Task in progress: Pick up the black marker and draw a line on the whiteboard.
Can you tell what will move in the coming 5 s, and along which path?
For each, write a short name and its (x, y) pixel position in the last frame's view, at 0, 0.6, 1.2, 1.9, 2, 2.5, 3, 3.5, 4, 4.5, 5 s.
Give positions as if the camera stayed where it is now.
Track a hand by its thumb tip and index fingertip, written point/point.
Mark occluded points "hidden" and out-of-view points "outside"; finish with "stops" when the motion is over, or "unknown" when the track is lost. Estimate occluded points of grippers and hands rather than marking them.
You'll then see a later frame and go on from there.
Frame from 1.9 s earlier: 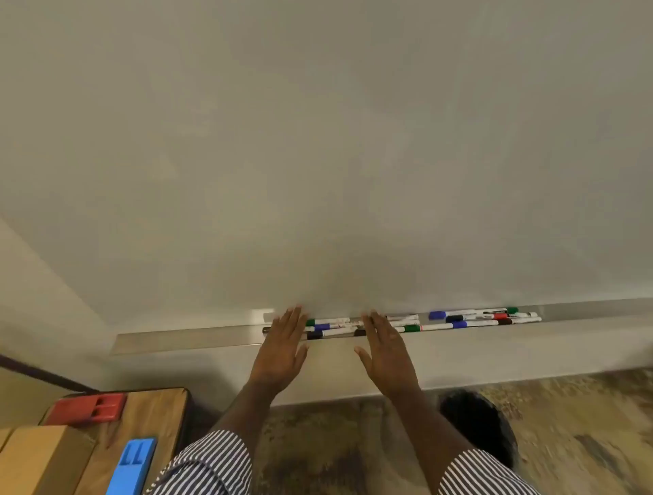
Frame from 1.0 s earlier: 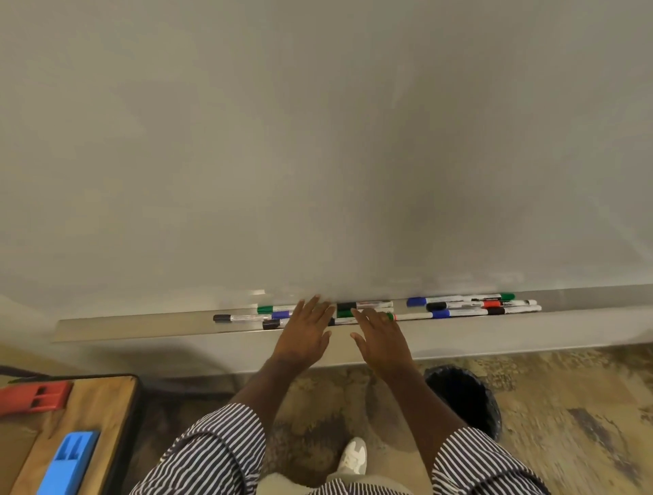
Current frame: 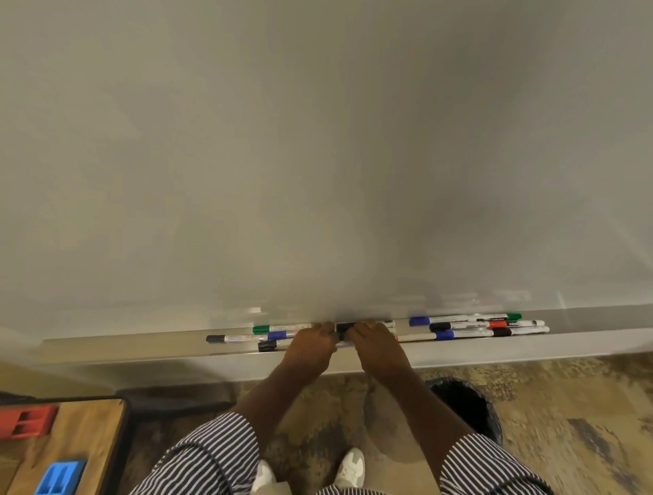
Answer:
black marker with white barrel: (364, 326) (349, 312) (326, 254) (342, 242) (365, 236) (429, 106) hidden hidden hidden hidden hidden
black marker cap: (345, 327) (321, 309) (275, 252) (243, 234) (222, 220) (223, 109) hidden hidden hidden hidden hidden
left hand: (333, 344)/(335, 333) (337, 317)/(338, 302) (274, 252)/(292, 223) (235, 227)/(256, 215) (215, 215)/(240, 204) (251, 73)/(266, 79) unknown
right hand: (358, 353)/(349, 341) (361, 318)/(361, 309) (318, 251)/(308, 245) (334, 226)/(319, 230) (363, 221)/(342, 222) (419, 43)/(398, 63) unknown

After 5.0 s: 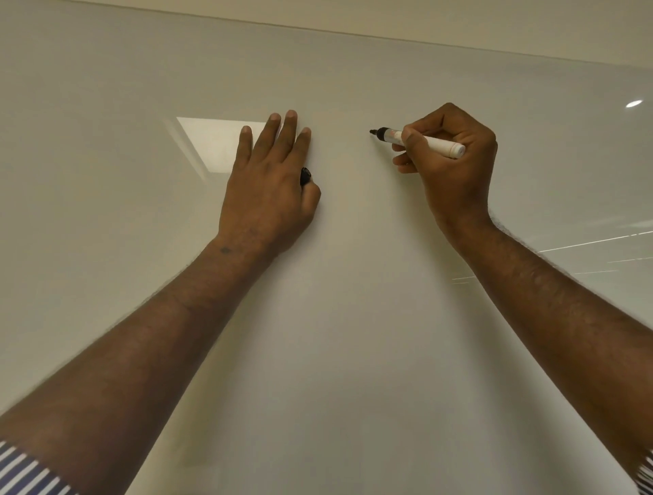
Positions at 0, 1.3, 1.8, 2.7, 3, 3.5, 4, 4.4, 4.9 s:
black marker with white barrel: (418, 141) (436, 328) (416, 142) (410, 245) (402, 303) (406, 338) (411, 386) (381, 406) (372, 391)
black marker cap: (305, 176) (306, 175) (306, 174) (305, 176) (304, 176) (292, 217) (276, 338) (284, 348) (311, 360)
left hand: (302, 175)/(300, 127) (307, 168)/(300, 126) (305, 169)/(300, 127) (304, 170)/(300, 127) (305, 170)/(302, 129) (308, 205)/(301, 216) (262, 325)/(295, 327) (262, 336)/(293, 347) (284, 340)/(318, 348)
right hand: (408, 128)/(412, 143) (426, 317)/(424, 318) (402, 129)/(403, 135) (400, 238)/(402, 239) (393, 297)/(390, 293) (396, 331)/(399, 326) (410, 386)/(405, 373) (386, 403)/(380, 387) (370, 397)/(375, 376)

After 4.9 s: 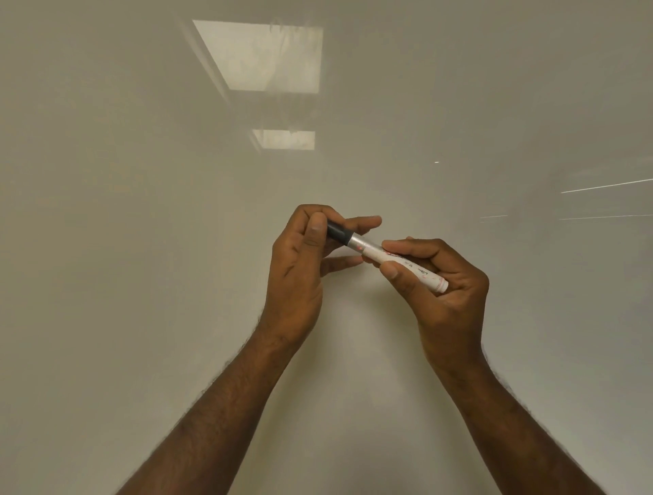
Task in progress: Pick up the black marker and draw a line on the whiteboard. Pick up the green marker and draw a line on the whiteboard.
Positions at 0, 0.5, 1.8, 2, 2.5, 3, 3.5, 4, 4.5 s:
black marker with white barrel: (388, 258) (382, 270) (346, 355) (363, 382) (510, 478) outside outside outside outside
black marker cap: (338, 233) (336, 250) (298, 352) (316, 376) (453, 461) outside outside hidden hidden
left hand: (315, 216)/(343, 227) (325, 227)/(339, 241) (322, 360)/(318, 334) (341, 388)/(338, 361) (486, 482)/(472, 452) outside outside outside outside
right hand: (386, 262)/(391, 244) (383, 271)/(379, 260) (353, 361)/(355, 342) (379, 385)/(378, 365) (527, 488)/(521, 455) outside outside outside outside

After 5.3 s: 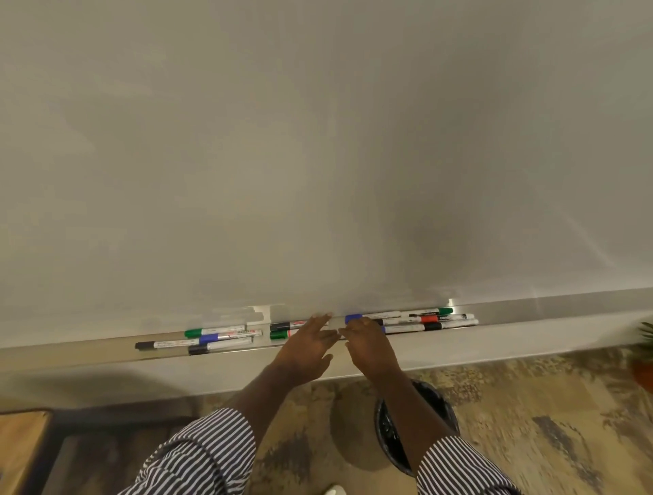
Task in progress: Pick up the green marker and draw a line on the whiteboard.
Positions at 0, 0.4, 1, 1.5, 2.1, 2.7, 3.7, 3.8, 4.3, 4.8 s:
green marker with white barrel: (339, 335) (340, 335) (344, 312) (278, 268) (188, 246) (242, 229) hidden hidden hidden hidden
green marker cap: hidden hidden (320, 311) (241, 271) (151, 240) (108, 215) hidden hidden hidden hidden
left hand: (332, 353)/(340, 330) (332, 341)/(342, 323) (328, 316)/(330, 302) (258, 282)/(255, 262) (145, 235)/(168, 219) (93, 204)/(125, 198) unknown
right hand: (350, 360)/(345, 341) (346, 351)/(345, 338) (354, 311)/(352, 309) (284, 257)/(282, 258) (156, 239)/(172, 236) (241, 215)/(221, 224) unknown

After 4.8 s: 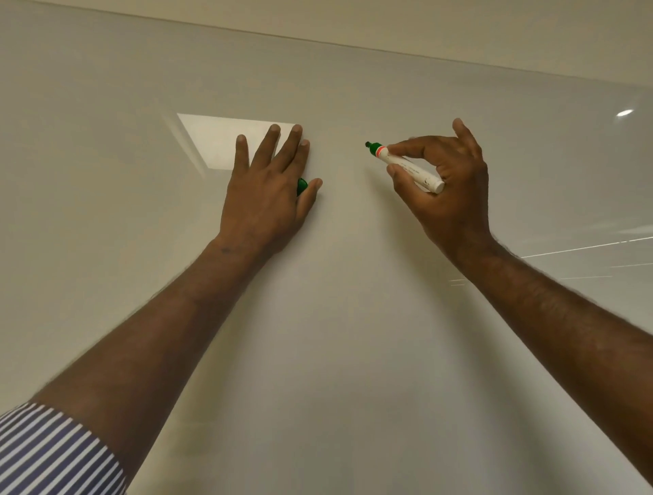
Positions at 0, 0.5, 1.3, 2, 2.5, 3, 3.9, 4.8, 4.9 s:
green marker with white barrel: (405, 167) (399, 175) (403, 298) (429, 181) (425, 230) (426, 314) (440, 398) outside outside
green marker cap: (302, 186) (302, 187) (299, 196) (298, 200) (297, 203) (297, 204) (284, 303) outside outside
left hand: (315, 177)/(299, 143) (314, 179)/(300, 141) (312, 188)/(298, 143) (311, 192)/(297, 146) (312, 194)/(297, 148) (310, 197)/(297, 153) (301, 284)/(313, 308) outside outside
right hand: (397, 161)/(396, 151) (390, 168)/(389, 161) (396, 293)/(393, 285) (419, 171)/(422, 174) (413, 218)/(417, 227) (423, 307)/(424, 313) (432, 389)/(426, 382) outside outside

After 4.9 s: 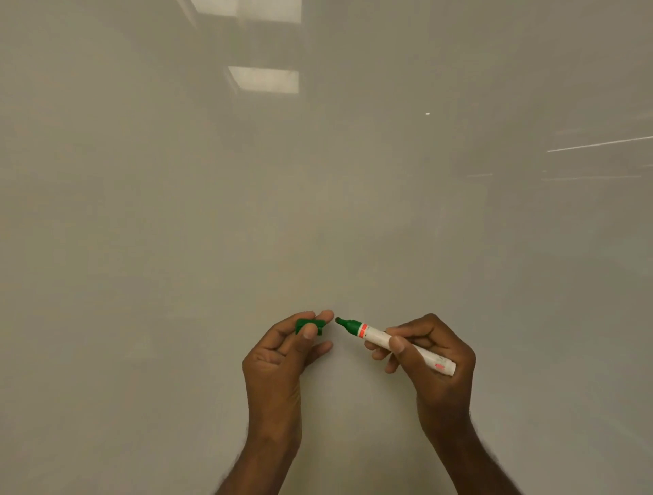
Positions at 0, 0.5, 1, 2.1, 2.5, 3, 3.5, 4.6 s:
green marker with white barrel: (396, 346) (370, 379) (358, 401) outside outside outside outside outside
green marker cap: (310, 327) (312, 360) (310, 390) (381, 488) outside outside outside hidden
left hand: (313, 329)/(316, 314) (308, 363)/(315, 348) (307, 388)/(319, 377) outside/(388, 475) outside outside outside outside
right hand: (397, 333)/(389, 332) (368, 363)/(363, 366) (349, 383)/(352, 385) outside/(431, 494) outside outside outside outside

